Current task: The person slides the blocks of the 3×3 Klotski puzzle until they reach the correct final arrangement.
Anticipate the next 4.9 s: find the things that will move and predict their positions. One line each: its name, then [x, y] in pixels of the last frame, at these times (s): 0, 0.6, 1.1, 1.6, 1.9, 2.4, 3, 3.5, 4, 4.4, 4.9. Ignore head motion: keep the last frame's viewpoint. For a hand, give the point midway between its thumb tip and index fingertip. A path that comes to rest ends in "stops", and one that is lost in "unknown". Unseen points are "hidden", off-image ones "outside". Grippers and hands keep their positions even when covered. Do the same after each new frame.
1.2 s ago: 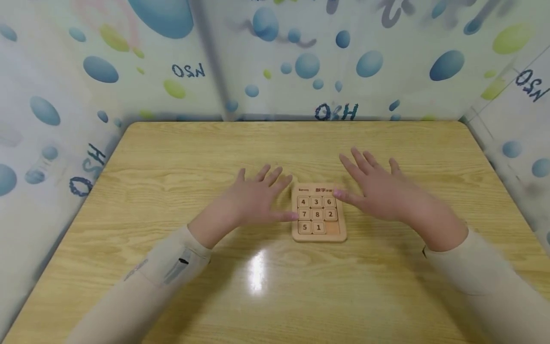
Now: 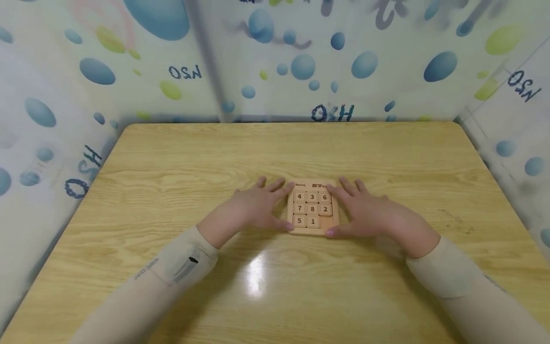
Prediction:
left hand: [290, 204] [290, 204] [291, 205] [290, 205] [295, 208] [309, 245] [308, 245] [307, 247] [308, 241] [307, 242] unknown

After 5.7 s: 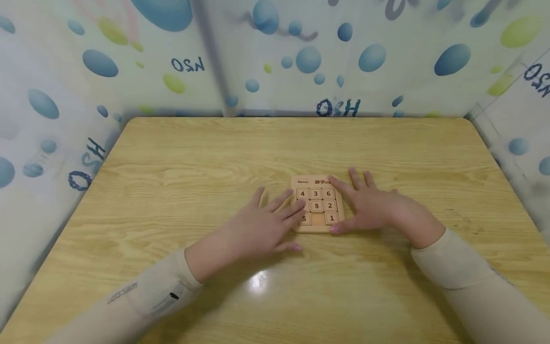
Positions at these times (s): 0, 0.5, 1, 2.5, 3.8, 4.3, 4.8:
wooden tile number 1: [332, 218] [332, 218] [332, 218] [332, 218] [332, 218] [329, 217] [329, 206]
wooden tile number 2: [330, 205] [330, 205] [330, 205] [330, 205] [325, 205] [315, 206] [315, 206]
wooden tile number 5: [304, 219] [309, 219] [317, 218] stops
wooden tile number 8: [317, 205] [317, 205] [317, 205] [303, 206] hidden hidden hidden
left hand: [302, 228] [309, 238] [304, 233] [307, 236] [326, 227] [327, 238] [326, 228]

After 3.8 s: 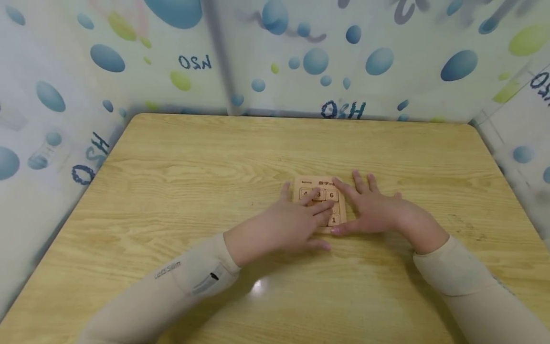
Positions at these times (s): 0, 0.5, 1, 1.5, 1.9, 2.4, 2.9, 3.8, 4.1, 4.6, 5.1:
wooden tile number 1: [334, 220] [333, 218] [333, 208] [332, 207] [332, 207] [332, 207] [332, 207] [332, 207] [332, 207] [332, 207] [327, 208]
wooden tile number 2: [329, 206] [319, 207] [319, 207] [320, 207] [319, 208] [319, 206] [320, 207] [320, 217] stops
wooden tile number 5: [321, 220] [321, 220] [321, 220] [321, 220] [325, 220] [331, 220] stops
left hand: [329, 228] [331, 240] [330, 230] [320, 228] [317, 237] [327, 237] [320, 230] unknown

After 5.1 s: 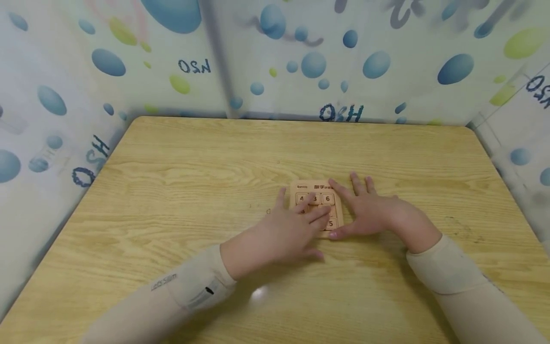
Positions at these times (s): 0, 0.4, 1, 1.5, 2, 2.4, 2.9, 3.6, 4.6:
wooden tile number 2: [317, 223] [317, 223] [317, 223] [317, 223] [317, 223] [321, 224] [331, 223] stops
wooden tile number 5: [331, 224] [331, 224] [330, 224] [329, 212] stops
wooden tile number 7: hidden hidden [303, 223] hidden hidden hidden hidden [308, 222] [317, 223]

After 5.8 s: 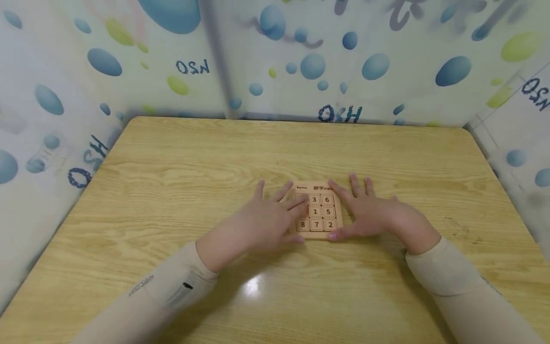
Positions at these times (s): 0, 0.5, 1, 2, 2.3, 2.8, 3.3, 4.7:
wooden tile number 1: [315, 212] [315, 212] [315, 212] [315, 212] [315, 211] [314, 202] stops
wooden tile number 3: [315, 200] [315, 200] [314, 199] [302, 199] stops
wooden tile number 4: [302, 200] [302, 211] hidden hidden [302, 211] hidden hidden [312, 212]
left hand: [304, 223] [301, 231] [311, 219] [304, 222] [314, 233] [314, 221] [313, 218] [311, 232]

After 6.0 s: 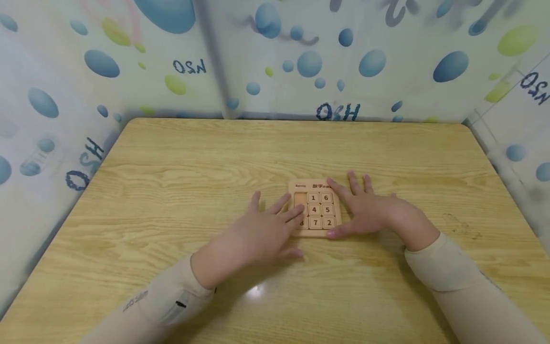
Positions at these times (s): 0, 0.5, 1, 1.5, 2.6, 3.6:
wooden tile number 1: [314, 198] [313, 198] [302, 197] [301, 197] hidden hidden
wooden tile number 5: [327, 210] [327, 210] [327, 210] [327, 210] [327, 210] [327, 199]
wooden tile number 6: [327, 198] [327, 198] [327, 198] [327, 198] [314, 198] [314, 198]
left hand: [302, 233] [315, 216] [305, 216] [304, 217] [312, 217] [327, 225]

